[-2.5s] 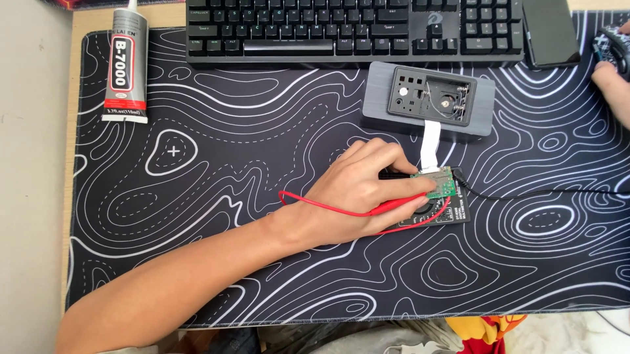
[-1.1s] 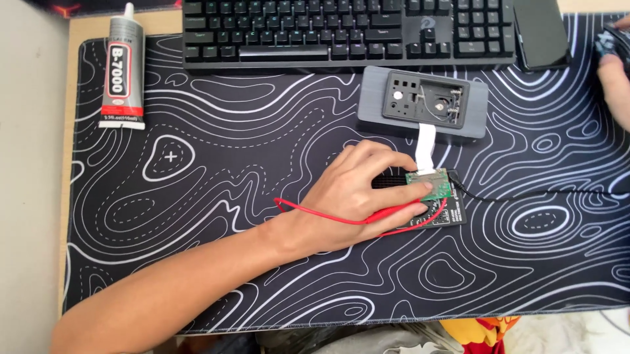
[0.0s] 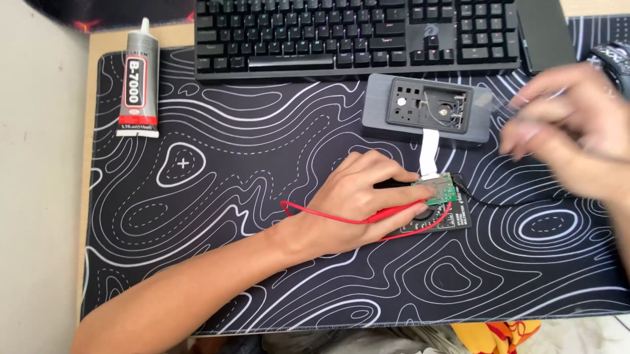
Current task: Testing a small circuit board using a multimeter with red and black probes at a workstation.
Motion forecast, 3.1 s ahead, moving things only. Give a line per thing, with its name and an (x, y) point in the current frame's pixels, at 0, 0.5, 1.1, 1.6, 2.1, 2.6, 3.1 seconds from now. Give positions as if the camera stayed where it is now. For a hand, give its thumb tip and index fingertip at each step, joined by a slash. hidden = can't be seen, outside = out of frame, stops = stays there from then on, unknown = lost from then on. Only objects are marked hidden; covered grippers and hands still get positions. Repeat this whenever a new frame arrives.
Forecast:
red multimeter probe: (394, 210) (396, 207) (389, 210) (387, 200) (394, 202) (397, 205) (405, 205)
black multimeter probe: hidden (485, 165) (488, 163) (490, 163) (498, 174) (494, 176) (493, 190)
right hand: (516, 126)/(525, 101) (464, 177)/(457, 168) (464, 172)/(455, 167) (463, 174)/(456, 167) (464, 178)/(462, 177) (453, 181)/(457, 177) (448, 189)/(456, 183)

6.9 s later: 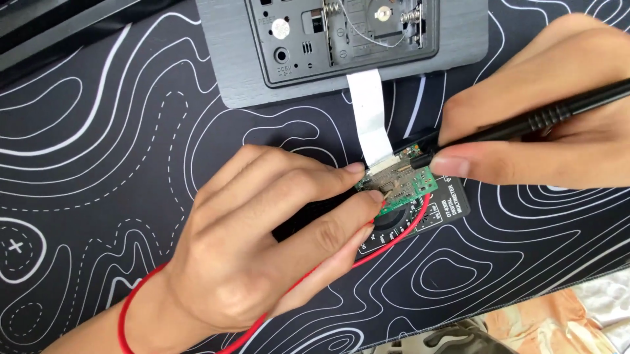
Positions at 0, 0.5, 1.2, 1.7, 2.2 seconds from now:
red multimeter probe: (330, 254) (336, 253) (317, 254) (300, 254) (303, 247)
black multimeter probe: hidden hidden (515, 199) (507, 215) (507, 243)
small green circuit board: (400, 181) (406, 182) (397, 186) (385, 190) (386, 192)
left hand: (369, 216)/(371, 194) (371, 223)/(374, 199) (359, 225)/(364, 204) (341, 232)/(354, 206) (337, 240)/(354, 205)

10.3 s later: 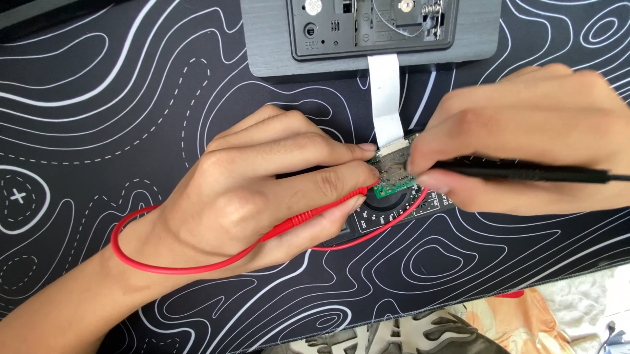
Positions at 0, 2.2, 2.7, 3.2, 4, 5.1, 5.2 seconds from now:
red multimeter probe: (315, 211) (334, 231) (340, 233) (340, 220) (330, 230) hidden hidden
black multimeter probe: (517, 173) hidden hidden hidden (532, 142) stops
small green circuit board: (396, 169) (405, 161) (407, 163) (407, 165) (401, 162) stops
left hand: (359, 197)/(371, 179) (382, 202)/(375, 191) (388, 216)/(383, 193) (388, 199)/(379, 185) (374, 194)/(372, 175) (370, 189)/(389, 182) (375, 186)/(383, 184)

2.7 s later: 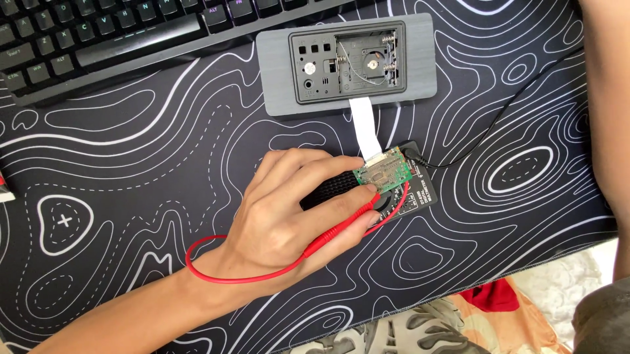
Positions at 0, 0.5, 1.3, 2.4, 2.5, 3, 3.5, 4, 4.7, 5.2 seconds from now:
red multimeter probe: (340, 227) (339, 217) (332, 226) hidden hidden hidden (336, 234) (326, 225) (319, 220) (314, 216)
black multimeter probe: hidden hidden (470, 153) (472, 154) (472, 153) (472, 159) (463, 169) (446, 175) (460, 160) (464, 156)
small green circuit board: (384, 172) (384, 173) (380, 172) (385, 172) (385, 172) (384, 171) (380, 174) (373, 181) (377, 178) (380, 178)
left hand: (374, 212)/(369, 195) (373, 199)/(366, 189) (363, 197)/(360, 183) (359, 191)/(373, 187) (363, 191)/(369, 189) (366, 193)/(365, 191) (364, 199)/(367, 184) (360, 194)/(363, 183) (355, 199)/(359, 188) (352, 199)/(358, 189)

